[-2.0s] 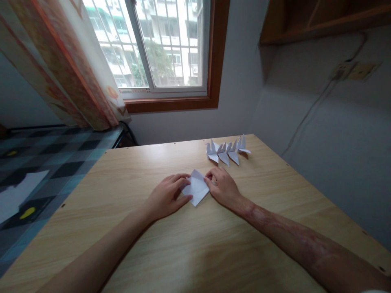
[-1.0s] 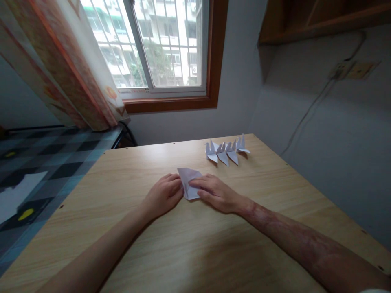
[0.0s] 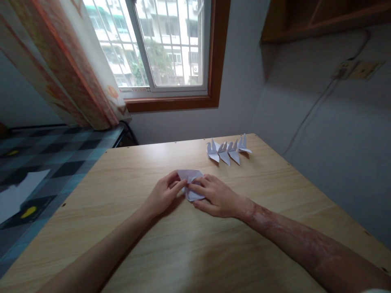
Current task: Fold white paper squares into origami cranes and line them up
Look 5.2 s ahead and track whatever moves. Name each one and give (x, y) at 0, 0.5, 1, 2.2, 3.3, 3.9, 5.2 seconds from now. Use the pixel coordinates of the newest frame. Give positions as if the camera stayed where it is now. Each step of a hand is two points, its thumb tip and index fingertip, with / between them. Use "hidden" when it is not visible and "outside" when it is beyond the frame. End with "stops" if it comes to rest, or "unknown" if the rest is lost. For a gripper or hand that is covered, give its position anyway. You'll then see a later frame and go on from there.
left hand: (189, 181)/(190, 181) (185, 179)/(188, 180) (189, 186)/(189, 179) (183, 181)/(180, 184) (190, 196)/(194, 190) (184, 187)/(188, 187) (185, 185)/(187, 184)
right hand: (193, 204)/(185, 189) (192, 208)/(183, 190) (199, 193)/(189, 184) (197, 197)/(189, 180) (202, 191)/(193, 184) (196, 203)/(192, 185) (200, 184)/(198, 177)

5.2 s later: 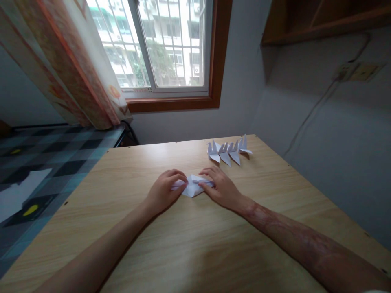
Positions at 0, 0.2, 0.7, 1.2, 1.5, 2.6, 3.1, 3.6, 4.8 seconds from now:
left hand: (185, 185)/(188, 184) (186, 188)/(193, 189) (190, 191)/(192, 190) (190, 193)/(192, 191) (188, 193)/(193, 189) (185, 182)/(187, 187) (189, 188)/(193, 185) (193, 199)/(195, 188) (182, 181)/(180, 180)
right hand: (201, 184)/(199, 177) (200, 186)/(202, 190) (202, 187)/(201, 176) (206, 182)/(203, 171) (207, 177)/(205, 171) (197, 197)/(188, 191) (196, 203)/(189, 195) (195, 206)/(185, 194) (201, 191)/(196, 173)

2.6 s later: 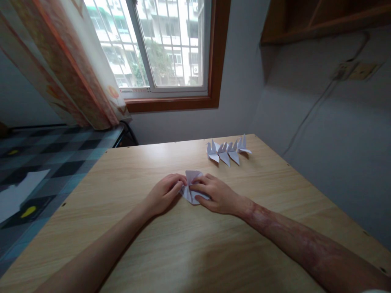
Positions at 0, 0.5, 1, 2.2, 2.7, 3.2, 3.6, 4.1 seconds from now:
left hand: (184, 182)/(187, 188) (189, 188)/(192, 185) (192, 199)/(194, 188) (181, 181)/(179, 180) (183, 182)/(178, 183) (180, 183)/(186, 183) (176, 181)/(179, 187) (187, 190)/(184, 191)
right hand: (196, 198)/(188, 192) (195, 203)/(188, 195) (194, 206)/(184, 194) (200, 191)/(195, 174) (200, 189)/(190, 182) (201, 188)/(192, 185) (202, 192)/(194, 188) (194, 196)/(196, 195)

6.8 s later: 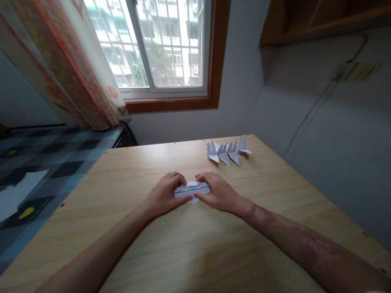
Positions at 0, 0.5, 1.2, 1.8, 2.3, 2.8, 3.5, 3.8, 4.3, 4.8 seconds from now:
partly folded white origami paper: (192, 191) (193, 191) (192, 185) (192, 185) (195, 183) (194, 190) stops
left hand: (191, 197)/(186, 189) (190, 194)/(187, 191) (186, 184)/(186, 187) (184, 183)/(184, 182) (185, 189)/(189, 191) (192, 198)/(193, 192) (189, 191)/(191, 193) (188, 193)/(196, 195) (189, 193)/(191, 194) (190, 193)/(195, 192)
right hand: (196, 195)/(196, 183) (196, 191)/(198, 189) (198, 184)/(200, 178) (201, 183)/(199, 178) (203, 186)/(197, 181) (196, 196)/(194, 186) (197, 192)/(199, 193) (199, 189)/(196, 184) (199, 190)/(191, 186) (195, 194)/(192, 191)

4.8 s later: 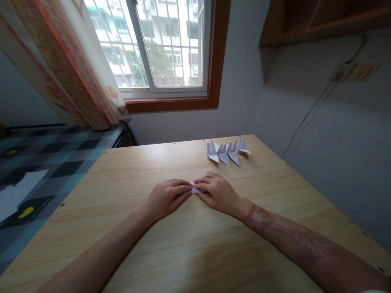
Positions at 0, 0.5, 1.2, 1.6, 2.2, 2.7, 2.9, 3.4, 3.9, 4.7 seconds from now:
left hand: (190, 193)/(195, 192) (189, 191)/(193, 190) (189, 191)/(193, 191) (190, 190)/(192, 188) (190, 192)/(192, 191) (191, 194)/(192, 190) (190, 193)/(192, 191) (188, 189)/(185, 175) (192, 184)/(188, 182) (195, 186)/(191, 185)
right hand: (195, 194)/(192, 191) (195, 192)/(194, 193) (197, 189)/(196, 191) (197, 191)/(197, 191) (197, 192)/(192, 191) (200, 192)/(196, 195) (198, 193)/(197, 194) (200, 187)/(201, 189) (196, 184)/(201, 180) (193, 189)/(199, 185)

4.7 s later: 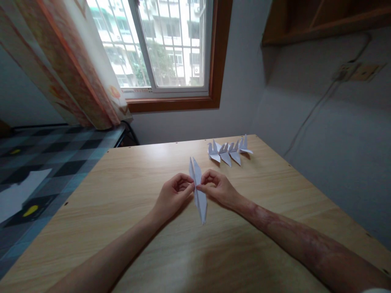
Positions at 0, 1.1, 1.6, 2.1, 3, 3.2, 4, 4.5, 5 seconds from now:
right hand: (195, 189)/(201, 185) (203, 190)/(196, 180) (198, 183)/(200, 183) (198, 185)/(202, 175) (199, 184)/(198, 185) (195, 188)/(203, 191) (202, 183)/(203, 191) (198, 188)/(200, 190) (197, 186)/(202, 186)

